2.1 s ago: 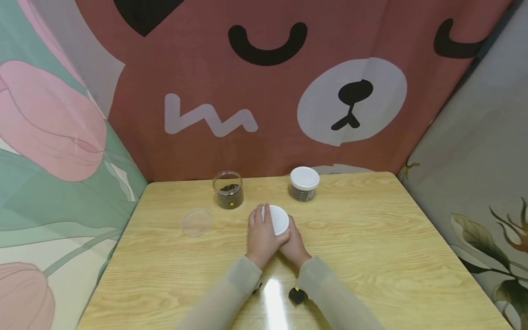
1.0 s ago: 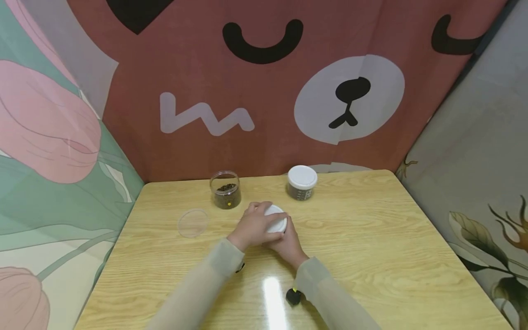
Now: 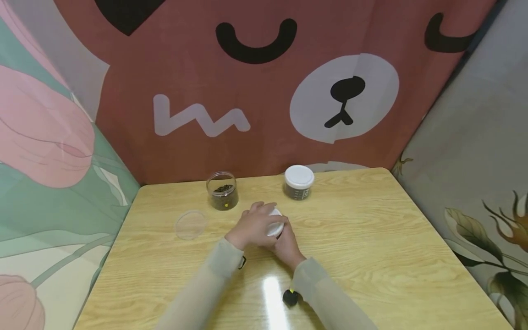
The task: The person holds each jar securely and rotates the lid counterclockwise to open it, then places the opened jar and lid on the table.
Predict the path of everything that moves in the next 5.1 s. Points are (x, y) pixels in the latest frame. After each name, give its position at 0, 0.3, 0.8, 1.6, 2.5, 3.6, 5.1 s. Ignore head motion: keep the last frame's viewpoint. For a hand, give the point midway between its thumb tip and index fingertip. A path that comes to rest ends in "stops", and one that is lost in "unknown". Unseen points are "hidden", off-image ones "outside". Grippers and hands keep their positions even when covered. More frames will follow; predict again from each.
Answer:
left hand: (284, 231) (284, 229) (285, 218) (284, 232) (284, 226) stops

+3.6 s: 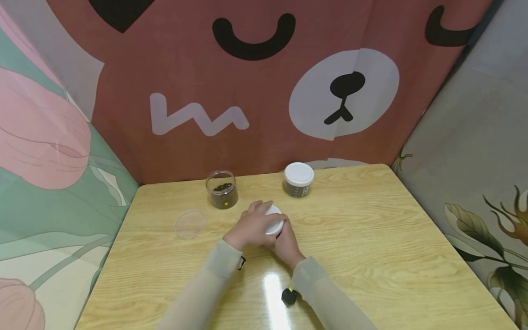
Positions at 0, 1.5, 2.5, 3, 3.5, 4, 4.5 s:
left hand: (284, 230) (283, 226) (283, 215) (282, 212) (281, 210) stops

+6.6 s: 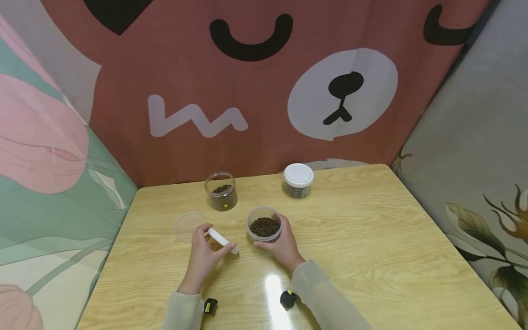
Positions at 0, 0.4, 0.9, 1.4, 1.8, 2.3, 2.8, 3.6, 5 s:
white round lid: (223, 241) (212, 247) (205, 259) (203, 259) (200, 256) (198, 252) stops
left hand: (224, 234) (210, 247) (200, 262) (199, 263) (194, 262) (195, 255) (230, 234) (260, 231) (255, 221)

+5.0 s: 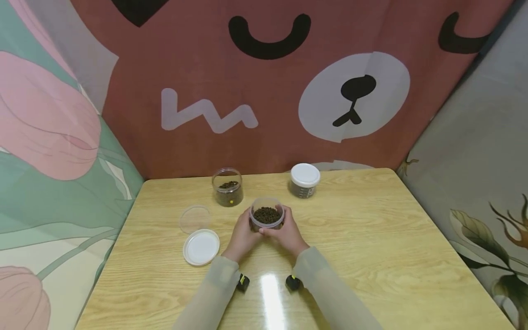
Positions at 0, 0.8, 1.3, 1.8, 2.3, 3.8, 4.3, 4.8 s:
clear plastic jar of dark pellets: (266, 214) (263, 195) (263, 190) (263, 185) stops
clear plastic jar of dark pellets: (304, 189) (304, 189) (304, 189) (304, 189) (304, 189) (301, 188) (298, 195) (290, 208)
white round lid: (305, 174) (305, 174) (305, 174) (305, 174) (305, 174) (305, 175) (301, 181) (290, 195)
left hand: (261, 218) (256, 203) (254, 199) (258, 195) (257, 193) (275, 207) (282, 202) (284, 200)
right hand: (271, 217) (270, 197) (269, 195) (271, 190) (270, 188) (307, 182) (305, 190) (296, 203)

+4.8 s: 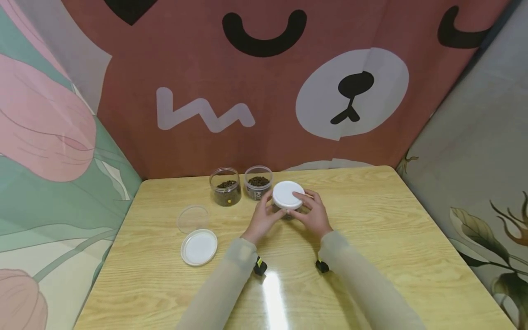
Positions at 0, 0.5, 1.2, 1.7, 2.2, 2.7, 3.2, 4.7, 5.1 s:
clear plastic jar of dark pellets: (288, 207) (280, 213) (272, 221) (267, 228) (269, 231) (274, 233) (273, 231) hidden hidden
white round lid: (288, 194) (280, 201) (271, 211) (267, 221) (268, 224) (270, 223) (270, 222) stops
left hand: (281, 200) (277, 204) (270, 212) (266, 220) (268, 224) (283, 230) (284, 226) (284, 217) (284, 221)
right hand: (294, 202) (287, 209) (281, 212) (270, 226) stops

